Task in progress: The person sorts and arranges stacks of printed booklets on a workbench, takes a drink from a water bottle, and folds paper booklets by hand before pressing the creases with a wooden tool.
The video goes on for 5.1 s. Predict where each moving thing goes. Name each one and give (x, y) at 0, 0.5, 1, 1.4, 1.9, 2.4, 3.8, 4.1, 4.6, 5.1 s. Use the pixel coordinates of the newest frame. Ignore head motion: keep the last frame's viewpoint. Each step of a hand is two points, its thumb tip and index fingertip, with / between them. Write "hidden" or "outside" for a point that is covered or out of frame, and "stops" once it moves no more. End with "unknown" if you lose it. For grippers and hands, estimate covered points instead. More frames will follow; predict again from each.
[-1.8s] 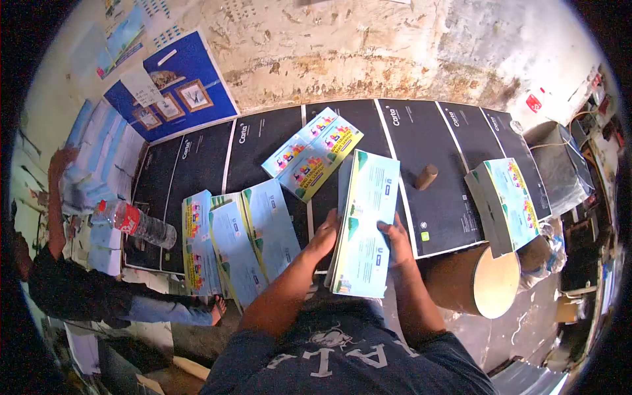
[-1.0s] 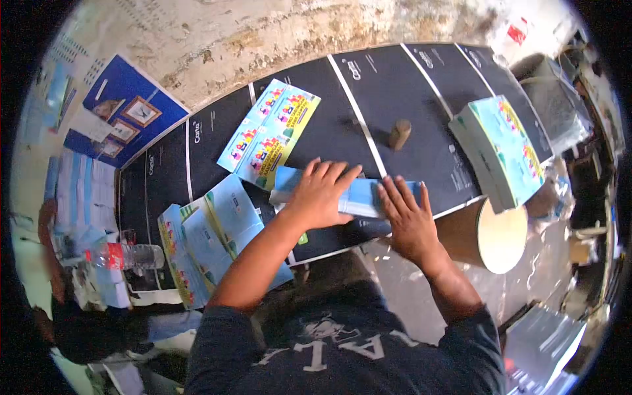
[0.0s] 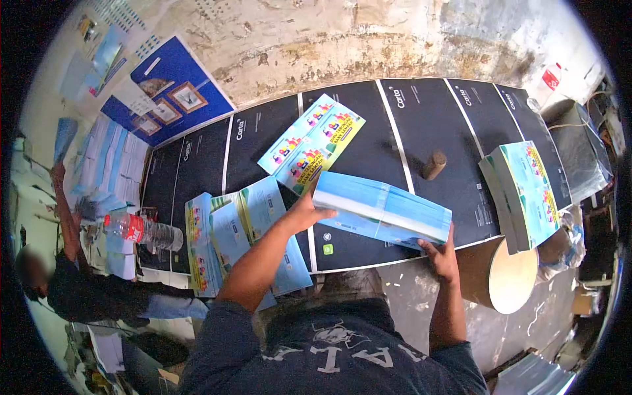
stack of light blue booklets: (381, 211) (386, 208) (388, 212) (390, 210) (395, 213) (391, 213) stops
stack of light blue booklets: (257, 232) (257, 232) (257, 232) (257, 232) (257, 232) (257, 232) (259, 242) (239, 239) (224, 243) (229, 239)
left hand: (339, 215)/(331, 181) (343, 215)/(329, 179) (347, 218)/(337, 187) (349, 214)/(336, 186) (370, 182)/(357, 172) (368, 171)/(338, 141) (211, 255)/(188, 251) (205, 256)/(189, 257) (205, 254)/(193, 257) (200, 256)/(192, 259)
right hand: (419, 243)/(439, 215) (428, 236)/(443, 218) (429, 239)/(444, 218) (426, 236)/(440, 217) (424, 242)/(428, 235) (420, 244)/(449, 242) (272, 243)/(284, 228) (239, 246)/(255, 227) (220, 232)/(242, 223) (225, 235)/(243, 219)

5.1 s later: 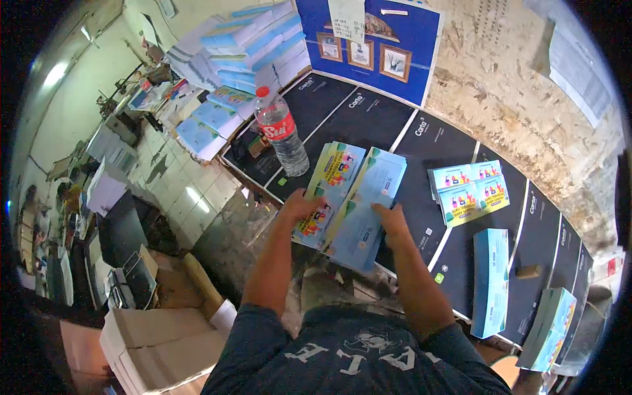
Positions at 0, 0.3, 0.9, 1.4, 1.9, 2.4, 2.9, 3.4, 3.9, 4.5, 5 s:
stack of light blue booklets: (491, 282) (491, 282) (493, 281) (478, 299) (478, 293) (477, 278) (459, 268) (301, 273) (183, 255) (171, 190) (184, 129)
left hand: (324, 202)/(302, 195) (358, 196)/(346, 185) (508, 230)/(496, 234) (473, 262)/(467, 254) (458, 273)/(461, 257) (443, 278)/(435, 246) (425, 285)/(427, 256) unknown
right hand: (370, 205)/(386, 202) (412, 224)/(425, 222) (499, 329)/(484, 324) (487, 343)/(480, 334) (500, 328)/(500, 321) (477, 282)/(478, 280) (467, 261)/(473, 260) unknown

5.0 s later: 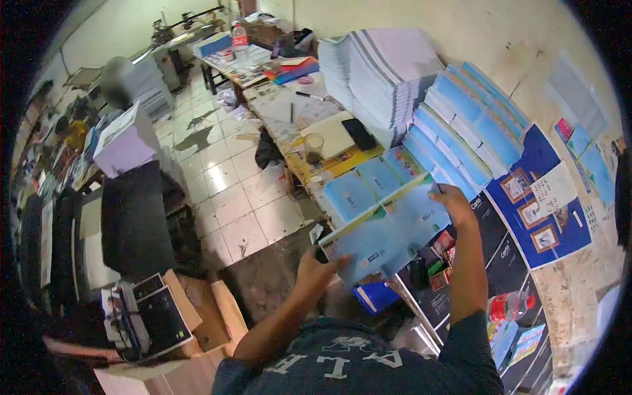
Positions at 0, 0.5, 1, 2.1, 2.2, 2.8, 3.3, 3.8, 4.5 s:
stack of light blue booklets: (387, 231) (379, 175) (376, 177) (378, 168) (378, 171) stops
clear water bottle with red label and cap: (510, 306) (510, 306) (510, 306) (510, 306) (510, 306) (510, 306) (503, 306) (521, 246) (511, 232)
left hand: (345, 258)/(332, 247) (349, 191)/(335, 197) (346, 189)/(328, 197) (375, 139)/(380, 160) (374, 148)/(377, 163) (371, 138)/(380, 130) (478, 329)/(495, 293) (513, 264)/(513, 238) (489, 309)/(501, 292)
right hand: (431, 194)/(428, 191) (411, 153)/(412, 154) (407, 159)/(412, 157) (390, 168)/(387, 177) (387, 170)/(385, 174) (466, 373)/(458, 376) (455, 375)/(454, 368) (458, 375)/(457, 370) (446, 372)/(451, 373)

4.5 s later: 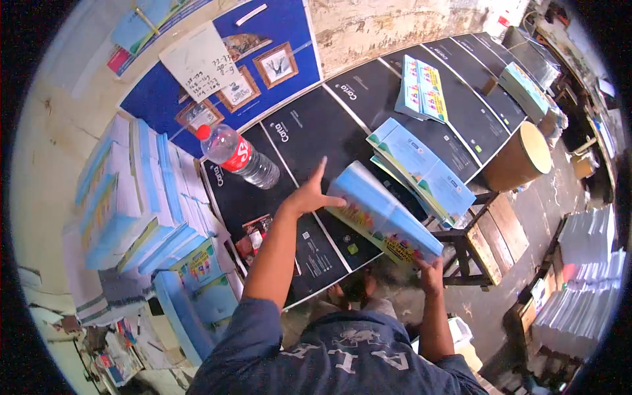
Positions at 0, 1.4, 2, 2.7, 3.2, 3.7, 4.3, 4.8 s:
stack of booklets with yellow cartoon covers: (383, 214) (367, 217) (360, 214) (207, 304) (205, 308) (203, 310) (199, 302) (199, 302)
left hand: (337, 201)/(322, 167) (316, 204)/(321, 190) (314, 209)/(315, 183) (167, 324)/(163, 315) (174, 329)/(171, 316) (174, 327)/(171, 315) (168, 328)/(170, 317) (142, 331)/(136, 321)
right hand: (415, 258)/(421, 242) (405, 253)/(425, 198) (379, 219)/(379, 197) (200, 311)/(203, 294) (196, 314)/(203, 302) (192, 311)/(203, 302) (230, 368)/(217, 323) (402, 261)/(406, 253)

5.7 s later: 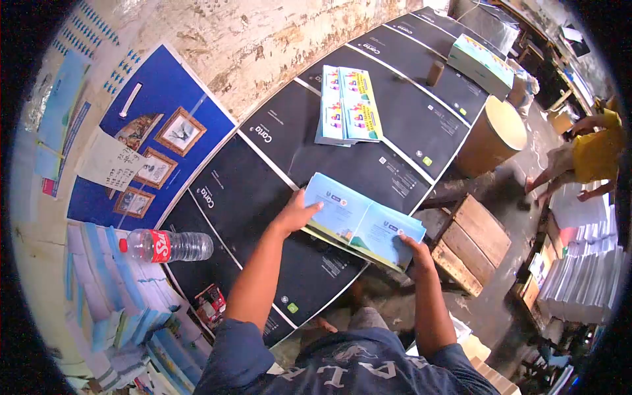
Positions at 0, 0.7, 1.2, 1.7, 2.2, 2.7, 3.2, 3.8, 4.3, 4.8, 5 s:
stack of light blue booklets: (361, 222) (328, 229) (307, 229) (306, 256) (298, 252) (292, 258) (303, 252) (296, 255) (300, 250) (226, 373) (197, 389)
left hand: (322, 202)/(318, 193) (290, 233)/(287, 222) (274, 262)/(252, 232) (271, 275)/(238, 247) (303, 272)/(271, 221) (303, 267)/(287, 238) (292, 268)/(282, 241) (271, 276)/(244, 251) (268, 269)/(255, 256) (263, 389)/(251, 381) outside
right hand: (401, 235)/(397, 231) (364, 239)/(375, 214) (359, 240)/(361, 198) (359, 251)/(361, 216) (362, 242)/(356, 227) (312, 263)/(309, 215) (367, 249)/(364, 215) (355, 253)/(362, 213) (376, 231)/(375, 213) (253, 314)/(242, 291) (177, 344)/(172, 328)

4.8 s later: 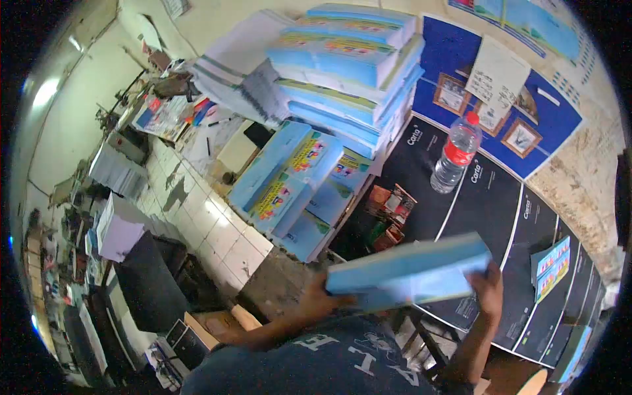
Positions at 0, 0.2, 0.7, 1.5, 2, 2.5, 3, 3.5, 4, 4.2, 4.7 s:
stack of light blue booklets: (410, 273) (331, 227) (313, 196) (300, 198) (279, 177) stops
left hand: (356, 298)/(347, 277) (309, 272)/(304, 264) (299, 238)/(301, 238) (236, 159)/(243, 156) (251, 159)/(273, 163) (246, 158)/(261, 154) (187, 188)/(194, 170) (153, 197)/(154, 192) (143, 198)/(144, 196) (143, 193)/(144, 193) (151, 164)/(154, 163)
right hand: (467, 277)/(475, 258) (390, 193)/(394, 179) (357, 161)/(369, 155) (346, 202)/(349, 199) (357, 195)/(363, 188) (358, 205)/(358, 199) (373, 212)/(365, 203) (211, 175)/(225, 173) (154, 162)/(159, 160) (160, 150)/(164, 146) (160, 147)/(165, 143)

